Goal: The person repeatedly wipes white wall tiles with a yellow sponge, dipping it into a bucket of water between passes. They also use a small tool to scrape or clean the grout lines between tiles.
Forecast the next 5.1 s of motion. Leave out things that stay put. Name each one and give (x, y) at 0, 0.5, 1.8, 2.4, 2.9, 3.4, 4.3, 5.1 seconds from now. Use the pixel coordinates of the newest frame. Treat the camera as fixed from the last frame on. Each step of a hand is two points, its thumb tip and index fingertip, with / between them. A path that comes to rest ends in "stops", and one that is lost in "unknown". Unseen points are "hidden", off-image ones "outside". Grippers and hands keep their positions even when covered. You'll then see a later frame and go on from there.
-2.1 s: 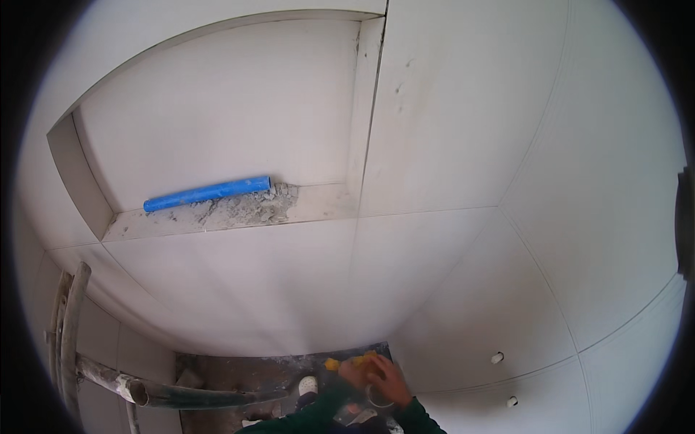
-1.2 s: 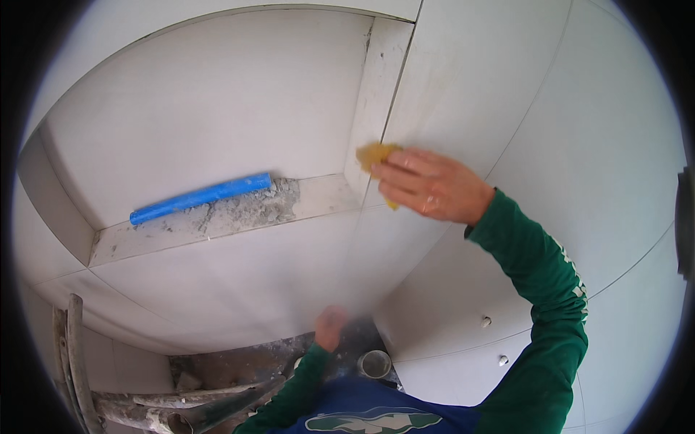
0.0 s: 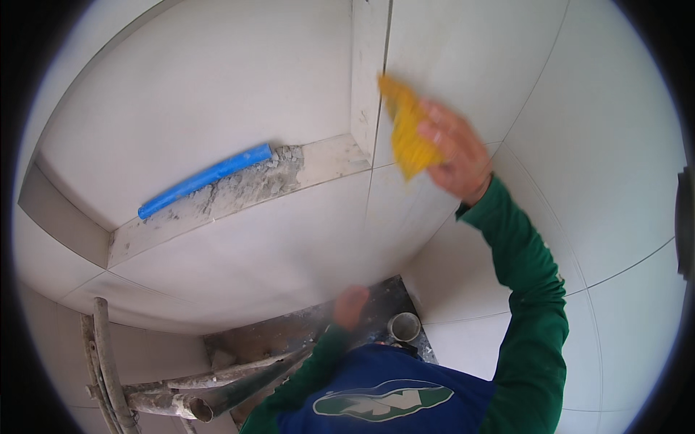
yellow sponge: (408, 130) (383, 201) (453, 112) (372, 235) (412, 156) (389, 118) (422, 135) (417, 136)
left hand: (366, 293)/(365, 291) (378, 288)/(377, 289) (372, 287)/(371, 299) (355, 255)/(367, 234) (370, 241)/(365, 206) (373, 249)/(367, 224) (412, 88)/(347, 65) (404, 84)/(347, 72)
right hand: (423, 143)/(419, 123) (398, 204)/(390, 196) (470, 119)/(477, 91) (366, 262)/(375, 241) (428, 169)/(390, 140) (396, 140)/(380, 131) (419, 150)/(409, 121) (410, 147)/(411, 120)

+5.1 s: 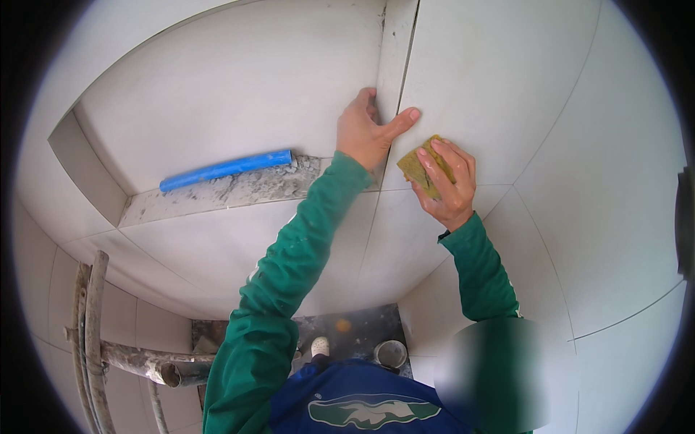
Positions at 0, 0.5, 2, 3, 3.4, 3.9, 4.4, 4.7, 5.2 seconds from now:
yellow sponge: (426, 166) (425, 166) (419, 174) (420, 176) (421, 175) (422, 174) (401, 37) (379, 148) (362, 97)
left hand: (420, 116)/(373, 98) (420, 115)/(373, 98) (448, 45)/(403, 27) (447, 35)/(397, 21) (449, 37)/(400, 16) (452, 53)/(395, 12) (329, 90)/(330, 90) (290, 136)/(289, 123) (289, 179)/(283, 156)
right hand: (419, 176)/(421, 151) (418, 176)/(420, 152) (410, 175)/(416, 163) (411, 175)/(416, 172) (411, 175)/(417, 172) (415, 169)/(419, 166) (428, 62)/(408, 33) (397, 162)/(374, 151) (367, 117)/(366, 112)

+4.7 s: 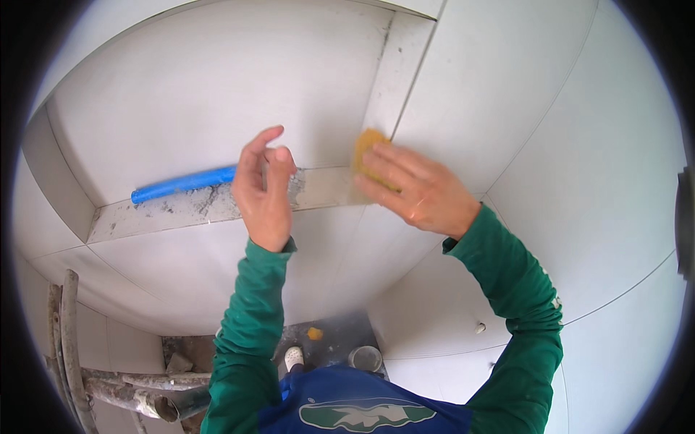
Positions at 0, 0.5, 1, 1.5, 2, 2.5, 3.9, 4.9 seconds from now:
yellow sponge: (372, 161) (355, 108) (366, 108) (360, 113) (341, 173) (393, 292) (393, 290) (368, 300)
left hand: (283, 146)/(279, 132) (279, 192)/(271, 167) (276, 203)/(268, 174) (260, 205)/(256, 182) (281, 237)/(272, 212) (374, 327)/(346, 294) (297, 330)/(287, 330) (282, 338)/(276, 336)
right hand: (389, 175)/(369, 164) (360, 129)/(359, 123) (357, 145)/(354, 140) (347, 141)/(348, 141) (348, 171)/(342, 159) (401, 293)/(395, 281) (395, 291)/(395, 282) (391, 300)/(379, 295)

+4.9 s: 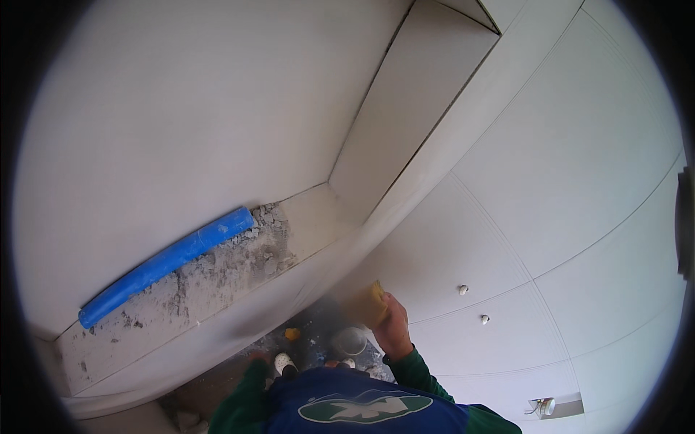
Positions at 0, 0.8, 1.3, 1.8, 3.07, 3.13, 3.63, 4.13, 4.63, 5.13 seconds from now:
yellow sponge: (364, 304) (371, 333) (384, 338) (407, 343) (387, 347) (386, 347) (382, 345) (390, 346) (382, 349) (389, 349)
left hand: (270, 354)/(263, 354) (276, 356)/(270, 352) (278, 347)/(275, 342) (297, 337)/(294, 330) (317, 379)/(307, 377) (313, 377)/(307, 376) (310, 387)/(300, 384) (335, 385)/(327, 384) (325, 385)/(314, 384) (314, 321)/(300, 316)
right hand: (387, 298)/(372, 296) (391, 320)/(371, 315) (392, 332)/(382, 326) (409, 350)/(406, 343) (388, 343)/(385, 332) (385, 345)/(383, 334) (379, 344)/(377, 333) (384, 346)/(383, 336) (377, 351)/(375, 345) (383, 352)/(382, 345)

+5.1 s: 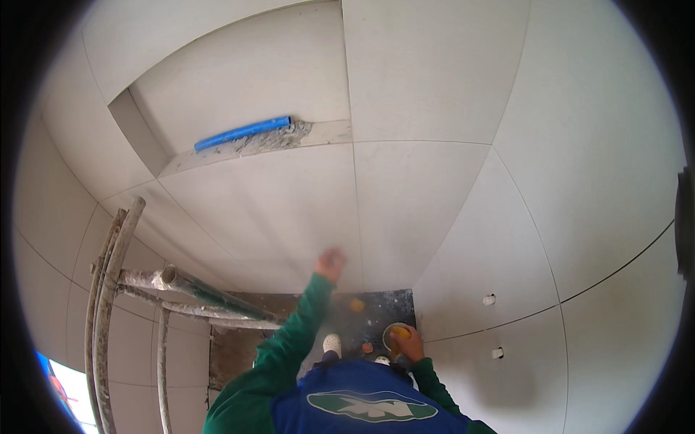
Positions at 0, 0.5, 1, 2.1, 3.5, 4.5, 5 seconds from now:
yellow sponge: (399, 337) (394, 342) (398, 331) (386, 323) (378, 313) (399, 367) (400, 356)
left hand: (337, 257)/(331, 249) (354, 23)/(324, 20) (370, 16)/(343, 21) (378, 14)/(341, 17) (381, 19)/(340, 23) (358, 321)/(361, 307) (397, 344)/(397, 341)
right hand: (390, 335)/(395, 331) (386, 339)/(393, 333) (388, 329)/(396, 322) (380, 320)/(389, 314) (369, 312)/(379, 304) (393, 361)/(406, 360) (394, 347)/(397, 345)

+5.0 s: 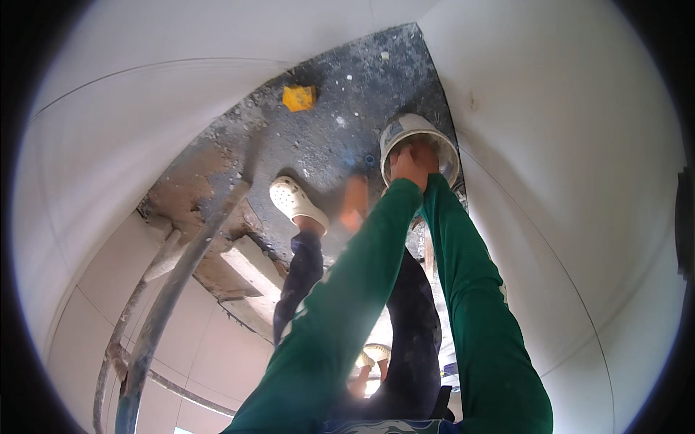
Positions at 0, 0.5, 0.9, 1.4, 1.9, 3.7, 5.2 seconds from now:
yellow sponge: (430, 240) (423, 193) (418, 163) hidden hidden hidden hidden
left hand: (405, 161)/(402, 151) (398, 147)/(406, 150) (392, 149)/(396, 157) (398, 150)/(428, 150) (373, 430)/(368, 331) unknown
right hand: (397, 155)/(401, 146) (409, 154)/(401, 156) (403, 155)/(398, 153) (414, 143)/(405, 149) outside unknown

